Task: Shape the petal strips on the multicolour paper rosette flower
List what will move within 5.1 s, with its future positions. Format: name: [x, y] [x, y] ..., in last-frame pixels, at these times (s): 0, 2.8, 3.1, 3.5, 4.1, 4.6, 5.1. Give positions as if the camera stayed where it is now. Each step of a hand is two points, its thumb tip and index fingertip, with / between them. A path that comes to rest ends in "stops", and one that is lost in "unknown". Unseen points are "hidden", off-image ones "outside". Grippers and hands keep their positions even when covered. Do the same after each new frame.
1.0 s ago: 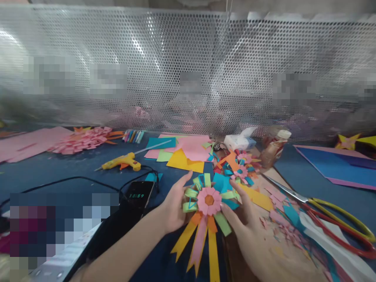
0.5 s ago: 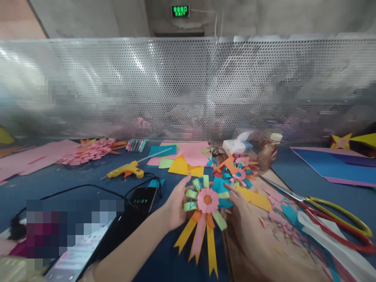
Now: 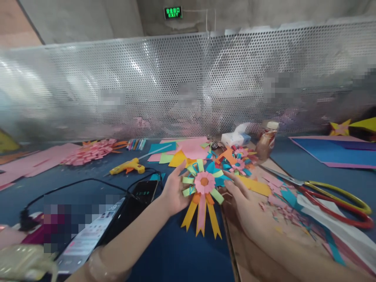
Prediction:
multicolour paper rosette flower: [204, 186] [213, 170] [211, 173] [204, 177] [201, 180] [234, 159] [215, 174]
left hand: [190, 162]/[201, 165] [187, 176]/[215, 174] [214, 204]/[217, 184] [208, 193]/[213, 188] [203, 189]/[208, 184] [214, 183]/[215, 172] [213, 181]/[214, 178]

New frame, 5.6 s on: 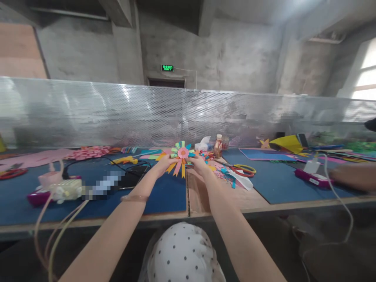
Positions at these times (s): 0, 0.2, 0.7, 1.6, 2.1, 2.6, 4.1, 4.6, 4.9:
left hand: [180, 156]/[182, 156] [179, 154]/[181, 153] [177, 153]/[178, 152] [172, 148]/[170, 145] [176, 152]/[176, 149] stops

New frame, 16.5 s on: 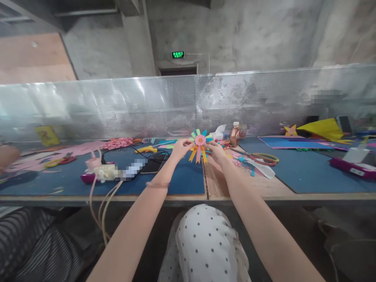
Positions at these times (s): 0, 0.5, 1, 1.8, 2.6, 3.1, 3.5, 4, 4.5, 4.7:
multicolour paper rosette flower: [200, 143] [200, 143] [200, 143] [228, 141] [200, 142] [189, 141] stops
left hand: [194, 142]/[193, 143] [194, 142]/[193, 143] [193, 140]/[192, 141] [193, 139]/[193, 141] [196, 141]/[199, 143] [186, 138]/[188, 139] stops

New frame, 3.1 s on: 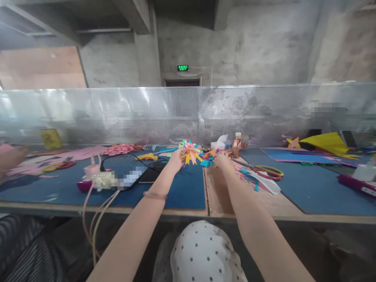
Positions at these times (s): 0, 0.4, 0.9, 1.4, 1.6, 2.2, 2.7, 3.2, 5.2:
orange paper piece: [213, 153] [213, 153] [213, 150] [213, 147] [214, 145] [221, 160] [208, 150] [193, 161] hidden
left hand: [188, 147]/[189, 148] [186, 147]/[189, 148] [187, 146]/[190, 148] [188, 148]/[190, 150] [189, 148]/[191, 150] [186, 146]/[188, 147] [180, 142]/[185, 143] [181, 141]/[185, 143] [190, 148]/[193, 150]

